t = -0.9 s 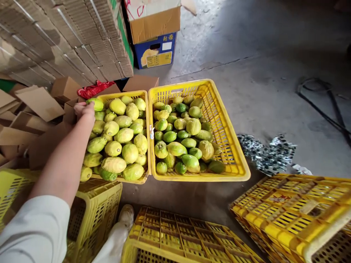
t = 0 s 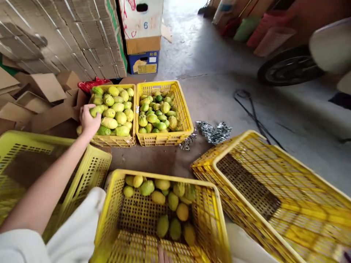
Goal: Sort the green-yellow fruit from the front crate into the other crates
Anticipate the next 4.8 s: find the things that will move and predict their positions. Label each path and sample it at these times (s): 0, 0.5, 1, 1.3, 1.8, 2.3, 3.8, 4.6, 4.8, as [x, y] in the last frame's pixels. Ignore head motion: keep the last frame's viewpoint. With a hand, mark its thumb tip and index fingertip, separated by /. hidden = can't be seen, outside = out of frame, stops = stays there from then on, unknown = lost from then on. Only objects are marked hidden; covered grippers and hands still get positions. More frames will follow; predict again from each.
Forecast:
large bumpy yellow-green fruit: [147, 188] [147, 188] [147, 188] [147, 188] [147, 188] [138, 196] [131, 206] [132, 202] [134, 205]
smooth light green fruit: hidden hidden hidden hidden hidden [175, 197] [165, 202] [179, 234] [187, 252]
left hand: [98, 115]/[96, 107] [140, 244]/[136, 235] [131, 199]/[134, 186] [138, 189]/[132, 177] [140, 187]/[137, 181] [138, 207]/[138, 201] [130, 208]/[129, 202] [135, 207]/[129, 200] [137, 205]/[131, 198]

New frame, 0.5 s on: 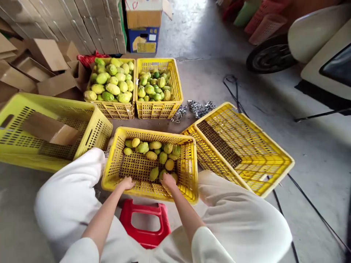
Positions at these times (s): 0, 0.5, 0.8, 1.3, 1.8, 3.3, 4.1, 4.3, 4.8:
large bumpy yellow-green fruit: [143, 148] [143, 148] [143, 148] [143, 148] [136, 154] [131, 161] [132, 155] [135, 149] [137, 132]
smooth light green fruit: hidden hidden hidden hidden [166, 156] [157, 158] [167, 165] [170, 161] [173, 146]
left hand: [138, 180]/[135, 177] [131, 157]/[132, 149] [136, 150]/[131, 142] [138, 149]/[135, 145] [136, 161]/[136, 158] [129, 163]/[129, 160] [134, 160]/[130, 155] [137, 151]/[132, 148] [134, 133]/[133, 130]
right hand: [159, 179]/[161, 177] [171, 176]/[173, 168] [167, 161]/[170, 154] [161, 158]/[162, 151] [162, 156]/[163, 154] [153, 161]/[157, 154] [163, 169]/[166, 162] [167, 168]/[171, 157] [171, 147]/[169, 141]

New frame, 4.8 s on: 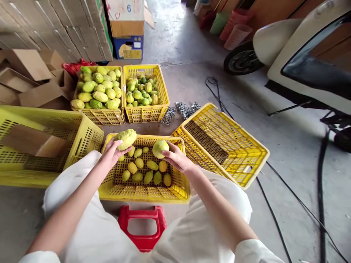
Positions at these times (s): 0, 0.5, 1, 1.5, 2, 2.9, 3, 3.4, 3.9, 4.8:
large bumpy yellow-green fruit: [126, 139] [129, 136] [134, 140] [134, 137] [136, 137] [137, 142] [136, 142] [134, 140] [135, 140] [134, 137]
smooth light green fruit: [160, 149] [157, 147] [161, 144] [162, 143] [165, 141] [162, 140] stops
left hand: [123, 140]/[122, 137] [124, 134]/[125, 136] [131, 136]/[131, 135] [131, 135]/[132, 136] [135, 137]/[131, 137] [140, 142]/[132, 140] [141, 143]/[131, 140] [136, 139]/[127, 140] [137, 139]/[130, 138] [137, 138]/[128, 137]
right hand: [157, 151]/[157, 144] [155, 149]/[155, 145] [160, 143]/[161, 141] [162, 142]/[161, 141] [164, 139]/[164, 140] [163, 139]/[164, 138] [163, 139]/[164, 138] [162, 139]/[163, 136] [162, 138]/[160, 138] [160, 140]/[160, 137]

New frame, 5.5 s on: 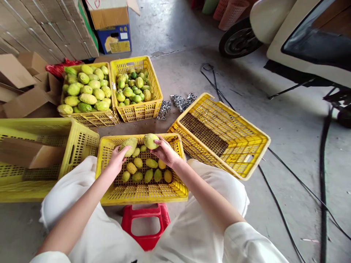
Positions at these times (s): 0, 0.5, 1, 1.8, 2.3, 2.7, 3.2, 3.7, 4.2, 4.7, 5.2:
large bumpy yellow-green fruit: [128, 147] [132, 146] [130, 143] [128, 143] [130, 143] [126, 141] [124, 144] [124, 146] [115, 150] [114, 157] [118, 158]
left hand: [135, 145]/[125, 146] [134, 145]/[127, 146] [127, 142]/[124, 142] [126, 141]/[126, 141] [129, 142]/[124, 142] [126, 138]/[121, 140] [126, 140]/[120, 143] [122, 141]/[117, 145] [114, 147]/[109, 149] [112, 155]/[108, 156] [116, 157]/[113, 157]

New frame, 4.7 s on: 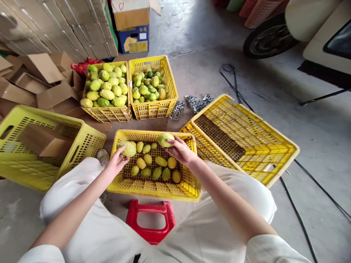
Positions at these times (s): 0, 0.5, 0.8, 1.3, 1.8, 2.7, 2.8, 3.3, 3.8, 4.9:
large bumpy yellow-green fruit: [128, 148] [131, 150] [131, 149] [146, 150] [146, 146] [150, 144] [151, 145] [151, 143] [149, 144] [148, 145]
smooth light green fruit: [166, 140] [169, 142] [171, 140] [182, 147] [176, 147] [173, 145] [173, 145] [174, 145] [174, 143] [172, 143]
left hand: [126, 146]/[123, 147] [130, 149]/[127, 148] [131, 148]/[126, 148] [145, 147]/[141, 146] [148, 146]/[142, 143] [149, 144]/[144, 135] [149, 144]/[146, 137] [150, 142]/[145, 137] [146, 141]/[145, 138] [148, 142]/[146, 140]
right hand: [165, 139]/[167, 136] [168, 142]/[170, 139] [170, 136]/[171, 137] [181, 143]/[181, 144] [175, 147]/[174, 143] [177, 141]/[172, 142] [177, 142]/[172, 140] [176, 140]/[171, 140] [174, 141]/[174, 139] [174, 143]/[175, 140]

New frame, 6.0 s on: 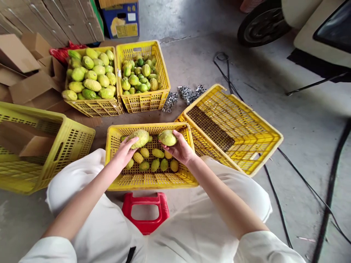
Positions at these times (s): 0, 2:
right hand: [168, 130]/[165, 135] [154, 108]/[157, 107]

